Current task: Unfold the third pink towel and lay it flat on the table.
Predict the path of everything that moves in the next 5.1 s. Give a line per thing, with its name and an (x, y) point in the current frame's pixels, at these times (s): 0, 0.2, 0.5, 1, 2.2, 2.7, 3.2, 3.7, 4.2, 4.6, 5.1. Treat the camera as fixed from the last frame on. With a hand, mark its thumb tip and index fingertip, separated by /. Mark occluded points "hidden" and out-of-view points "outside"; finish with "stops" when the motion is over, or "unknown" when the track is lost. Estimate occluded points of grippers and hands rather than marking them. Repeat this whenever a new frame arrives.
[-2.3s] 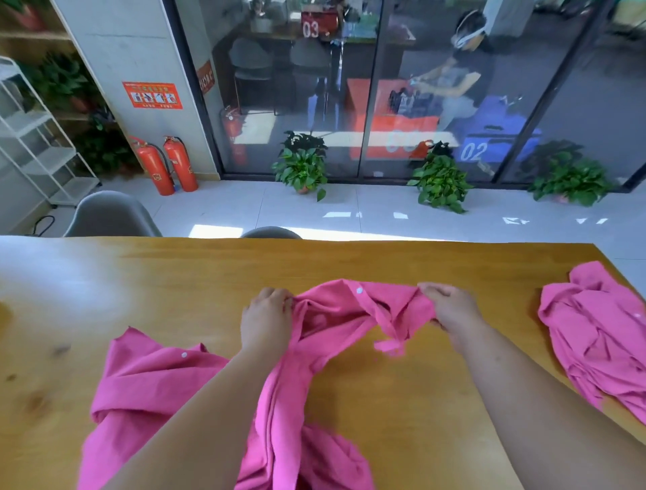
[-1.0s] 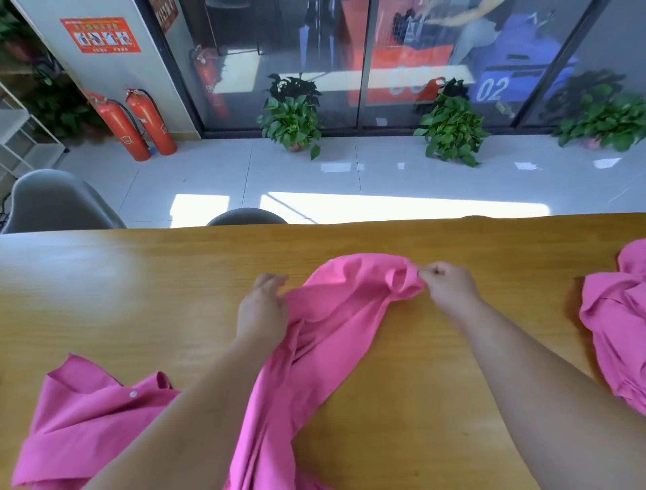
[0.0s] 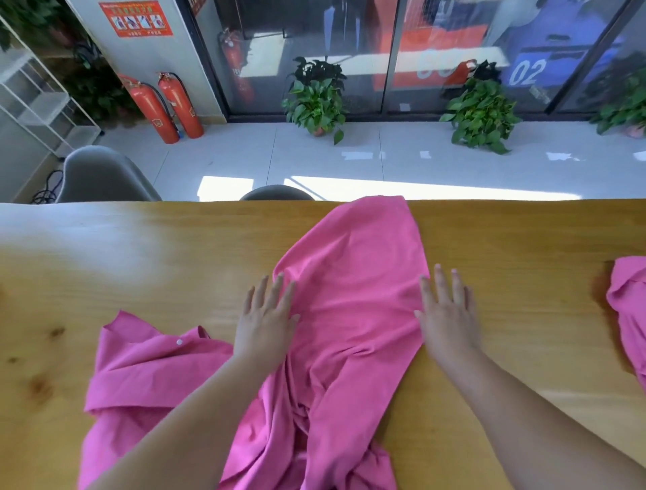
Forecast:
pink towel: (313, 359) (338, 353) (309, 370) (302, 362) (306, 420) (325, 446) (342, 472) (338, 483) (336, 480) (349, 481) (343, 421)
left hand: (296, 312)/(290, 280) (324, 359)/(325, 324) (298, 419)/(288, 362) (309, 461)/(306, 397) outside outside outside outside outside outside outside/(373, 442)
right hand: (415, 314)/(428, 277) (349, 378)/(367, 328) (436, 374)/(451, 327) (394, 456)/(428, 395) outside/(480, 457) outside outside outside outside outside outside/(523, 446)

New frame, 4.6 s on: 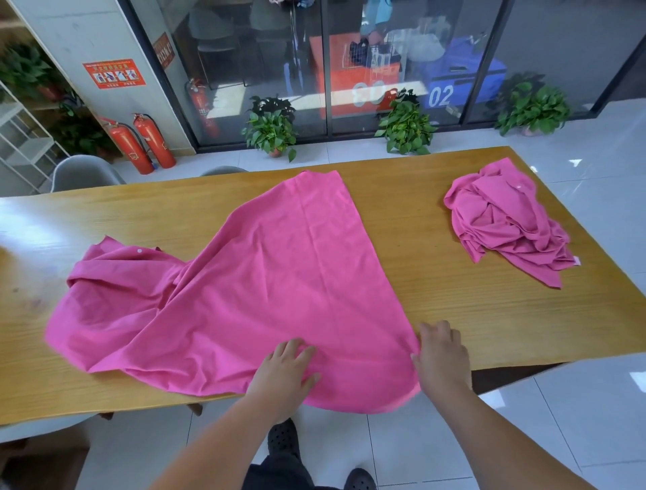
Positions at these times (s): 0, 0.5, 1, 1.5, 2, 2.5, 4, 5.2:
pink towel: (257, 303) (257, 280) (264, 289) (274, 279) (290, 243) (299, 208) (281, 233) (305, 241)
left hand: (317, 371)/(313, 344) (287, 317)/(281, 295) (264, 261)/(251, 243) (273, 256)/(262, 241) (283, 227)/(268, 210) (295, 180)/(284, 167) (233, 281)/(228, 261) (344, 360)/(338, 326)
right hand: (412, 355)/(420, 331) (366, 306)/(380, 284) (354, 273)/(371, 255) (351, 257)/(365, 235) (357, 221)/(372, 205) (360, 180)/(373, 167) (360, 281)/(375, 257) (406, 333)/(420, 302)

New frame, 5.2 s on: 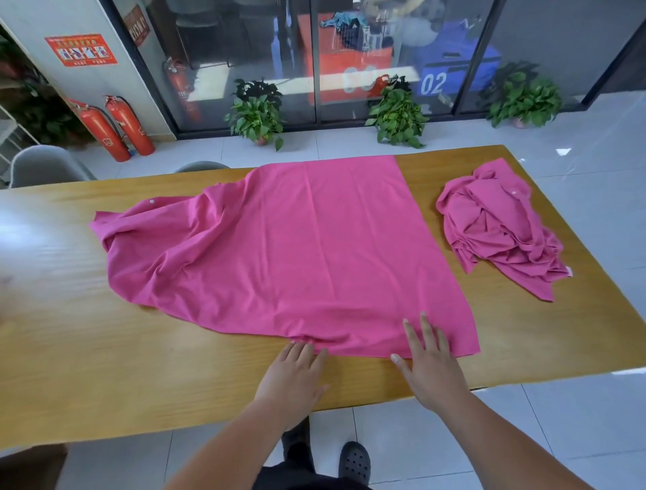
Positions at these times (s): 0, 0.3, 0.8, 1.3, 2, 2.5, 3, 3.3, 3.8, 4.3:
pink towel: (288, 253) (294, 264) (295, 275) (291, 269) (224, 265) (233, 246) (264, 231) (260, 214) (281, 222) (282, 226)
left hand: (328, 383)/(323, 344) (316, 405)/(307, 375) (295, 415)/(288, 392) (199, 405)/(191, 380) (101, 357)/(99, 328) (108, 321)/(109, 293) (141, 284)/(144, 254) (114, 217)/(114, 190) (173, 263)/(182, 231) (170, 253)/(175, 224)
right hand: (394, 353)/(409, 318) (414, 350)/(427, 322) (399, 340)/(423, 316) (284, 357)/(286, 320) (146, 357)/(144, 324) (172, 269)/(184, 253) (206, 269)/(221, 247) (226, 218)/(242, 218) (221, 254)/(239, 233) (235, 268)/(239, 258)

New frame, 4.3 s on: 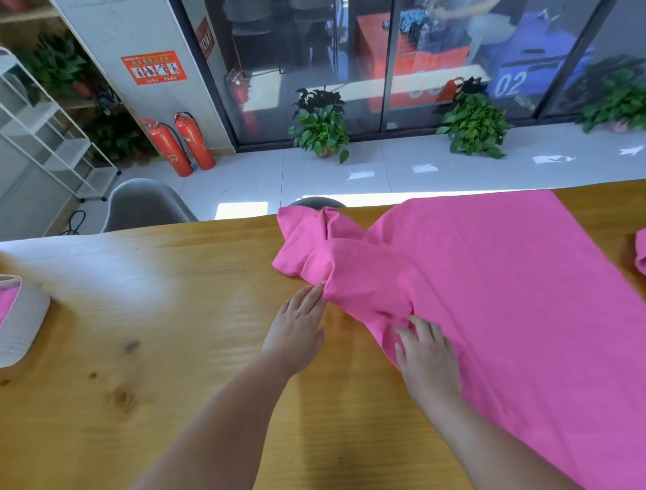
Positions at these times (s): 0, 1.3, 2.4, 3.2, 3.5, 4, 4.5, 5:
pink towel: (469, 303) (351, 400) (329, 437) (314, 435) (307, 443) (290, 420) (314, 365) (320, 332)
left hand: (323, 328)/(325, 291) outside/(171, 479) (129, 479)/outside outside outside outside/(85, 475) (156, 373)/(149, 343) (159, 311)/(153, 308)
right hand: (399, 348)/(399, 334) outside outside/(263, 480) outside outside outside/(235, 446) (228, 377)/(244, 342) (236, 357)/(259, 344)

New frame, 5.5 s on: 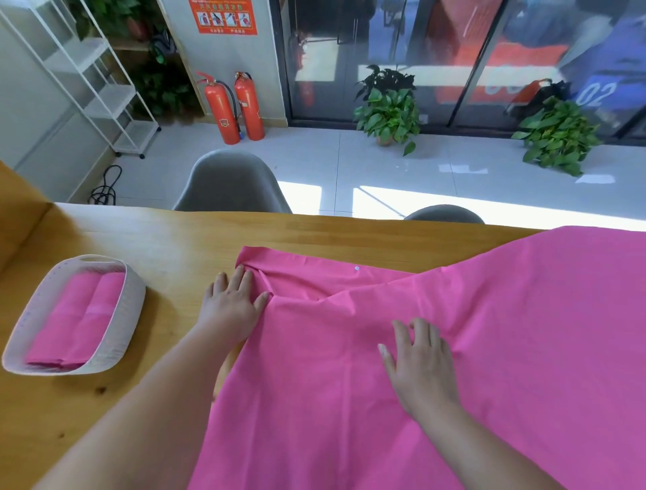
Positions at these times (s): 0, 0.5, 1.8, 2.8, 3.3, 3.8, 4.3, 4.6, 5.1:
pink towel: (485, 364) (459, 342) (387, 322) (412, 347) (448, 358) (455, 358) (405, 342) stops
left hand: (266, 291)/(247, 269) (250, 263)/(237, 244) (231, 268)/(217, 245) outside/(160, 460) outside outside outside outside outside
right hand: (385, 346)/(401, 332) (340, 265)/(362, 243) (327, 237)/(346, 210) (350, 483)/(369, 426) outside outside outside outside outside

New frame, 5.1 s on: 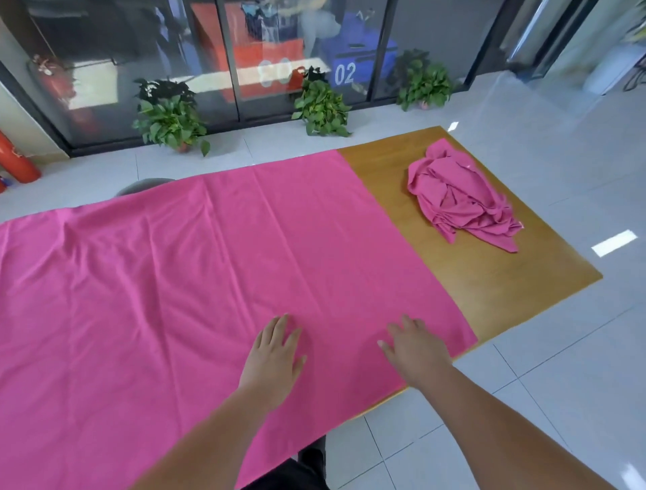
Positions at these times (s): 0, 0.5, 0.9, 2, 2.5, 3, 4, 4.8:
pink towel: (172, 303) (172, 303) (181, 324) (196, 319) (182, 322) stops
left hand: (302, 353)/(295, 327) (320, 335)/(309, 310) (349, 358)/(334, 332) (348, 410)/(324, 379) (265, 455)/(241, 418) outside outside outside
right hand: (380, 340)/(391, 329) (404, 313)/(399, 286) (425, 315)/(422, 300) (430, 340)/(424, 303) (355, 378)/(349, 334) outside/(184, 431) outside outside

